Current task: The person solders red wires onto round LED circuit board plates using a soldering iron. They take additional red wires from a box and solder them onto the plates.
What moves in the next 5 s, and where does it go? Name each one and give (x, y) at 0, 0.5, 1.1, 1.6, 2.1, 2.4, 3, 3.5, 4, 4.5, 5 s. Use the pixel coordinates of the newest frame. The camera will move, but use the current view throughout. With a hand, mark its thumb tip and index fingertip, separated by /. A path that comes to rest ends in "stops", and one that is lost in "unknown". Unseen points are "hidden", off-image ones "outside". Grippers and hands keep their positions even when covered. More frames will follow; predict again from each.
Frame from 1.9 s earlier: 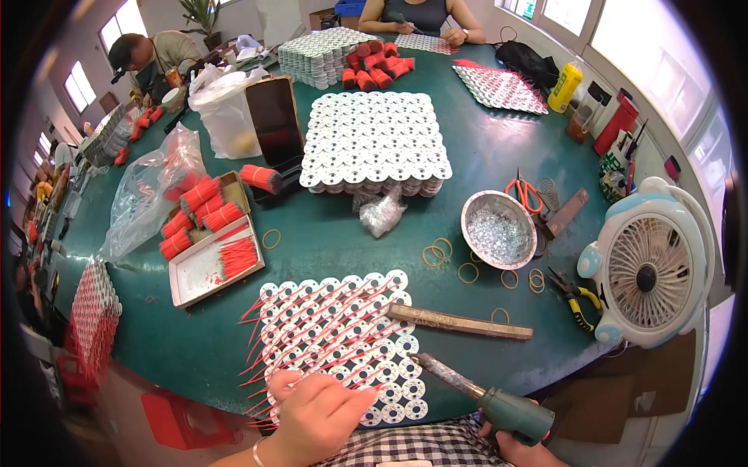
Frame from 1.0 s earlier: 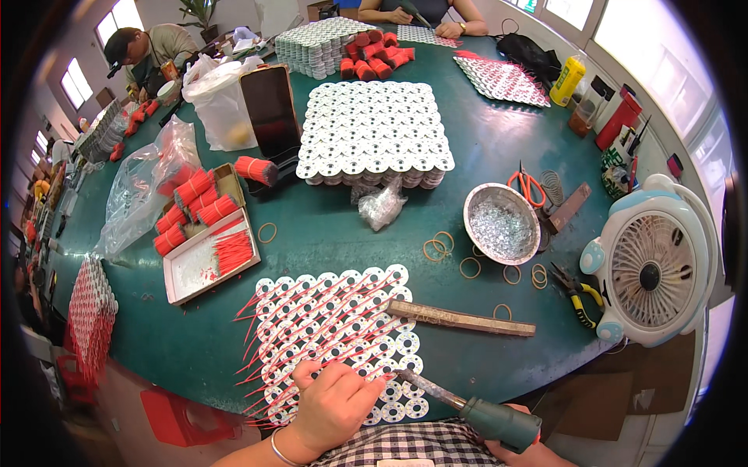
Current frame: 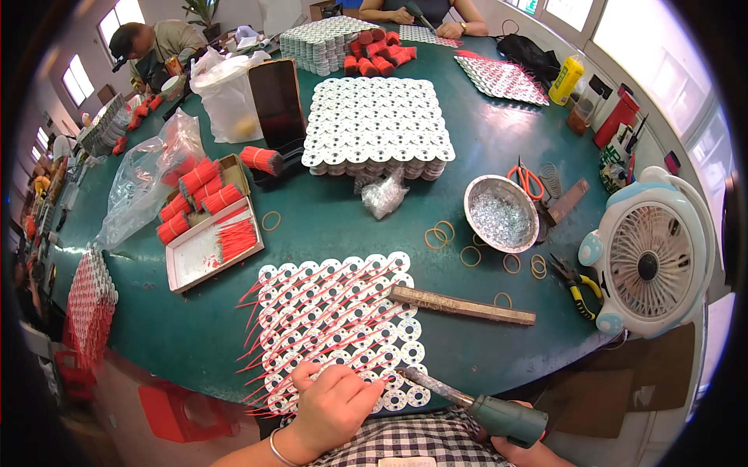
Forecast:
green soldering gun: (489, 411) (478, 415) (505, 408) (488, 422) (481, 423) (493, 423) (488, 428) (480, 428) (495, 430) (489, 435) (485, 434)
few thin red wires: (387, 379) (386, 380) (367, 387) (393, 386) (393, 387) (392, 388) (389, 399) (388, 400) (388, 400) (396, 405) (394, 405)
left hand: (371, 394)/(379, 387) (371, 394)/(379, 387) (350, 396)/(358, 386) (374, 401)/(384, 395) (374, 403)/(384, 396) (375, 403)/(385, 396) (375, 411)/(381, 406) (377, 413)/(381, 408) (378, 413)/(382, 408) (383, 416)/(387, 413) (383, 417)/(388, 412)
right hand: (479, 435)/(490, 404) (475, 440)/(488, 405) (493, 434)/(501, 404) (481, 446)/(497, 414) (478, 449)/(490, 415) (481, 447)/(494, 416) (487, 451)/(491, 434) (480, 452)/(482, 434) (489, 453)/(508, 421) (486, 456)/(491, 438) (483, 455)/(486, 441)

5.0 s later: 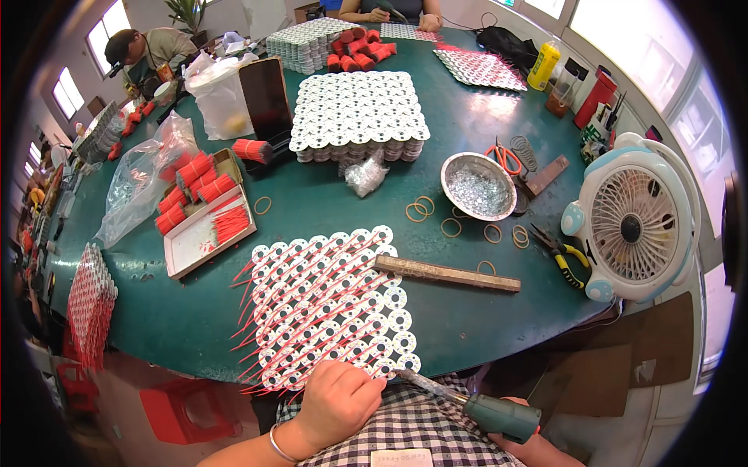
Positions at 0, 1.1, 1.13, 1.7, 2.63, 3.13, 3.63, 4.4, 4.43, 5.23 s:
green soldering gun: (483, 410) (470, 303) (472, 303) (533, 271) (525, 272) (525, 266) (527, 267) (519, 270) (524, 270) (480, 327)
small bunch of red wires: hidden hidden hidden hidden hidden (254, 216) (227, 206) (191, 221) (214, 224) (403, 357)
left hand: (377, 392)/(380, 386) (380, 382)/(374, 380) (380, 383)/(370, 382) (345, 367)/(348, 358) (248, 219)/(250, 214) (246, 210)/(250, 208) (212, 197)/(214, 194) (195, 226)/(200, 213) (210, 231)/(216, 218) (399, 361)/(406, 358)
right hand: (483, 431)/(484, 416) (477, 330)/(447, 313) (474, 331)/(445, 312) (542, 297)/(509, 280) (531, 292)/(502, 275) (530, 286)/(503, 271) (531, 289)/(503, 274) (530, 296)/(502, 276) (531, 297)/(503, 275) (489, 368)/(454, 316)

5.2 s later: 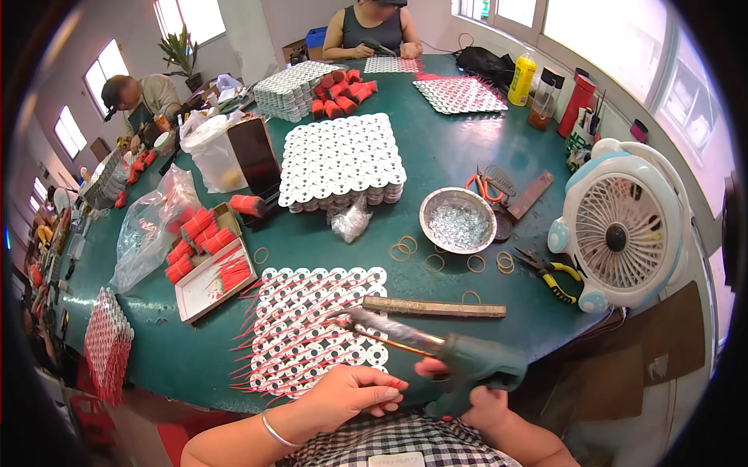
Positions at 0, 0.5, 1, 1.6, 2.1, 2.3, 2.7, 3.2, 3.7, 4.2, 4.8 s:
green soldering gun: (463, 357) (469, 347) (439, 356) (480, 348) (461, 362) (492, 366) (492, 354) (490, 388) (477, 388) (475, 387) (483, 392)
small bunch of red wires: (397, 386) (385, 368) (398, 372) (408, 386) (406, 385) (393, 386) (389, 383) (378, 350) (381, 342) (379, 341) (387, 346)
left hand: (393, 390)/(401, 387) (382, 364)/(391, 354) (391, 370)/(404, 357) (405, 383)/(417, 373) (404, 393)/(411, 384) (389, 394)/(398, 378) (383, 386)/(391, 377) (370, 356)/(371, 353) (374, 350)/(373, 350) (374, 351)/(373, 349) (381, 357)/(379, 352)
right hand: (471, 395)/(440, 348) (454, 383)/(441, 353) (415, 402)/(440, 348) (456, 397)/(449, 360) (460, 394)/(431, 347) (477, 393)/(461, 347) (496, 375)/(475, 335) (470, 414)/(473, 384) (466, 406)/(467, 390) (464, 408)/(466, 391) (470, 414)/(475, 391)

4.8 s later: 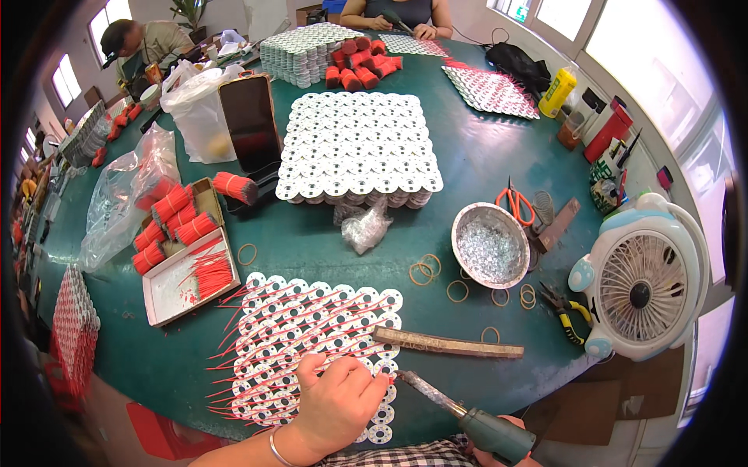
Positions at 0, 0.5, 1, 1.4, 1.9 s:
small bunch of red wires: (389, 376) (386, 375) (378, 394) stops
left hand: (382, 387)/(381, 383) (380, 386)/(379, 384) (367, 402)/(371, 401) stops

